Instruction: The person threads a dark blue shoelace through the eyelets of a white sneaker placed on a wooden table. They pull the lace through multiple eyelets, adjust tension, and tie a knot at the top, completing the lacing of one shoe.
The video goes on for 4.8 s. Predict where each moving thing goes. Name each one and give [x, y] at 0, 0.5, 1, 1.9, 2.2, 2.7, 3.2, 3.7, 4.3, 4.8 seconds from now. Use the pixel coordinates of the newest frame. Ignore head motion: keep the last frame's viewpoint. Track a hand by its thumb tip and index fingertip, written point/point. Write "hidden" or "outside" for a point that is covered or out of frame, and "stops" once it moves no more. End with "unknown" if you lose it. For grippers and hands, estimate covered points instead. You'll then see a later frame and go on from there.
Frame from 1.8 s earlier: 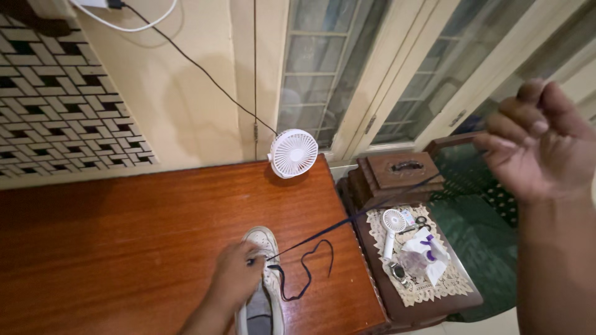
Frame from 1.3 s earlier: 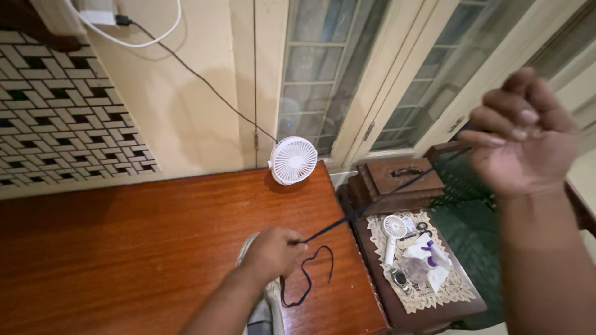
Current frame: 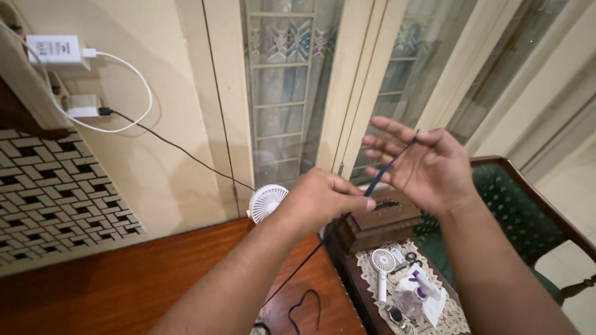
dark blue shoelace: [321, 244] [328, 232] [307, 258] [261, 313] [253, 302] [252, 294] [253, 303] [249, 304] [231, 297] [232, 298]
white sneaker: [258, 329] [258, 329] [258, 329] outside [237, 331] [235, 320] [233, 322] [226, 319] [216, 314] [214, 315]
left hand: [367, 208]/[360, 206] [384, 182]/[378, 182] [364, 189]/[360, 187] [243, 331]/[224, 325] [235, 317]/[223, 324] [220, 313]/[222, 317] [218, 315]/[222, 318] [217, 317]/[222, 316] [219, 313]/[222, 311] [218, 311]/[217, 308]
right hand: [421, 133]/[374, 123] [413, 135]/[374, 142] [411, 134]/[383, 137] [275, 259]/[276, 261] [258, 291]/[256, 291] [236, 301]/[235, 300] [235, 307]/[237, 305] [236, 308]/[237, 309] [238, 313]/[237, 312] [236, 310]/[240, 298]

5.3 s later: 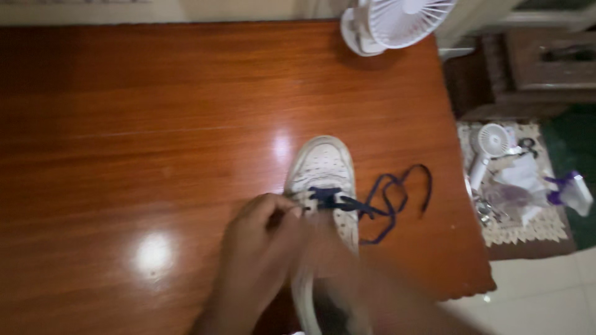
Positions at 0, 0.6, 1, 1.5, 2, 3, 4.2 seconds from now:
dark blue shoelace: [359, 206] [352, 204] [330, 203] [318, 191] [326, 195] [331, 189] [326, 187]
white sneaker: [326, 233] [327, 246] [329, 250] [326, 244] [327, 243] [336, 241] [333, 245]
left hand: [297, 214]/[293, 213] [290, 207]/[287, 210] [244, 207]/[253, 211] [142, 197]/[155, 193] [234, 209]/[228, 198] [313, 204]/[302, 202] [210, 247]/[208, 247]
right hand: [331, 261]/[327, 220] [311, 250]/[306, 225] [309, 211]/[304, 185] [316, 209]/[308, 181] [365, 181]/[360, 160] [362, 215]/[370, 194] [383, 191]/[383, 182]

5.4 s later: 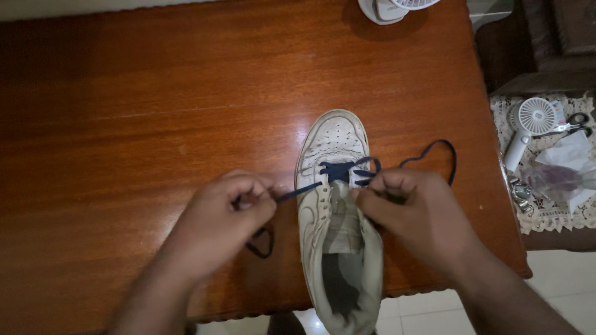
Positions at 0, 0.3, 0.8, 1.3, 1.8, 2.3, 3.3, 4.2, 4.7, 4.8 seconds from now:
white sneaker: [339, 221] [339, 221] [339, 221] [340, 223] [338, 225] [338, 221] [337, 222] [339, 222] [329, 229] [330, 228]
left hand: [270, 206]/[266, 212] [246, 213]/[240, 225] [225, 217]/[218, 217] [310, 194]/[309, 182] [310, 185]/[306, 185] [294, 179]/[300, 200] [318, 197]/[296, 196] [284, 207]/[275, 191] [290, 202]/[288, 199] [285, 202]/[286, 201]
right hand: [356, 196]/[362, 212] [364, 195]/[366, 210] [363, 193]/[366, 210] [354, 177]/[339, 161] [340, 188]/[336, 172] [342, 199]/[342, 169] [370, 190]/[369, 189] [368, 216]/[379, 210] [319, 201]/[311, 175] [315, 203]/[305, 177]

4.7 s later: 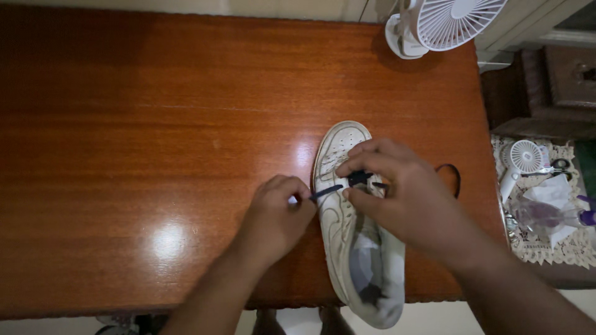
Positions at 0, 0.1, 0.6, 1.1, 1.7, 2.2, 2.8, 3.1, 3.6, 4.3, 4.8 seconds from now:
dark blue shoelace: [354, 180] [352, 180] [312, 183] [324, 121] [401, 120] [430, 119] [392, 124] [384, 127] [364, 154] [386, 178] [383, 186]
left hand: [310, 202]/[308, 199] [307, 201]/[306, 201] [283, 169]/[296, 149] [238, 144]/[260, 141] [325, 162]/[341, 147] [456, 90]/[461, 103] [536, 15]/[517, 37] [371, 130]/[365, 146] [296, 170]/[294, 181] [380, 174]/[381, 161] [366, 179]/[366, 180]
right hand: [348, 198]/[342, 173] [343, 199]/[336, 175] [319, 196]/[318, 185] [343, 117]/[342, 113] outside outside outside [544, 76]/[510, 81] [464, 139]/[447, 134] [399, 176]/[385, 159] [401, 186]/[394, 172]

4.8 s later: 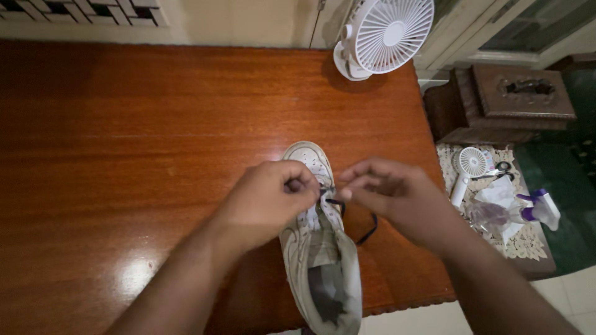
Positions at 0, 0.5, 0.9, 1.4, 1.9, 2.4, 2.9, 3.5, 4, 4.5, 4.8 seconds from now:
dark blue shoelace: [331, 198] [319, 189] [309, 180] [305, 181] [309, 180] [306, 185] [314, 188] stops
white sneaker: [319, 238] [314, 225] [307, 213] [316, 213] [316, 215] stops
left hand: [315, 193]/[316, 194] [311, 197]/[304, 196] [305, 198]/[300, 200] [289, 189]/[292, 196] [305, 203]/[304, 207] [296, 204]/[295, 202] [306, 193]/[306, 196] [308, 192]/[306, 201] [314, 193]/[308, 198] stops
right hand: [348, 196]/[341, 185] [331, 227]/[340, 211] [358, 205]/[351, 194] [367, 207]/[363, 204] [363, 208]/[362, 201] [366, 209]/[362, 204] [371, 204]/[364, 200] stops

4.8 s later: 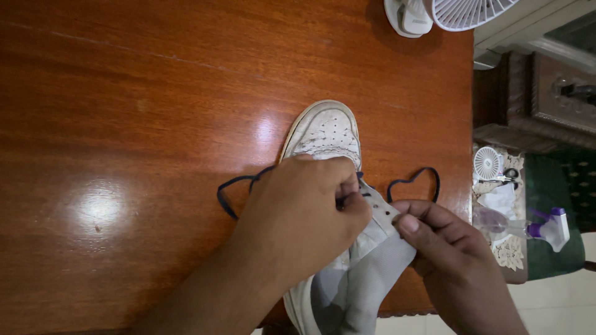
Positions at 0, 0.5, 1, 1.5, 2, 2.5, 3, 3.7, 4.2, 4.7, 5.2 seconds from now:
dark blue shoelace: [361, 184] [369, 188] [367, 185] [374, 190] [385, 195] [390, 199] [389, 194] [391, 195] [393, 202] [389, 203] [386, 198]
left hand: [362, 199]/[345, 202] [356, 193]/[351, 198] [354, 192]/[346, 197] [351, 200]/[337, 201] [343, 204]/[336, 197] [345, 205]/[338, 196] [339, 201]/[337, 200] [332, 202]/[327, 195] [334, 205]/[328, 188] [333, 202]/[326, 185] [310, 191]/[314, 179]
right hand: [413, 221]/[394, 211] [400, 213]/[382, 200] [376, 190]/[362, 197] [406, 194]/[392, 199] [454, 200]/[439, 205] [476, 207]/[460, 209] [378, 215]/[380, 193] [451, 206]/[439, 213] [490, 222]/[478, 228] [497, 232]/[485, 235] [476, 235]/[471, 228]

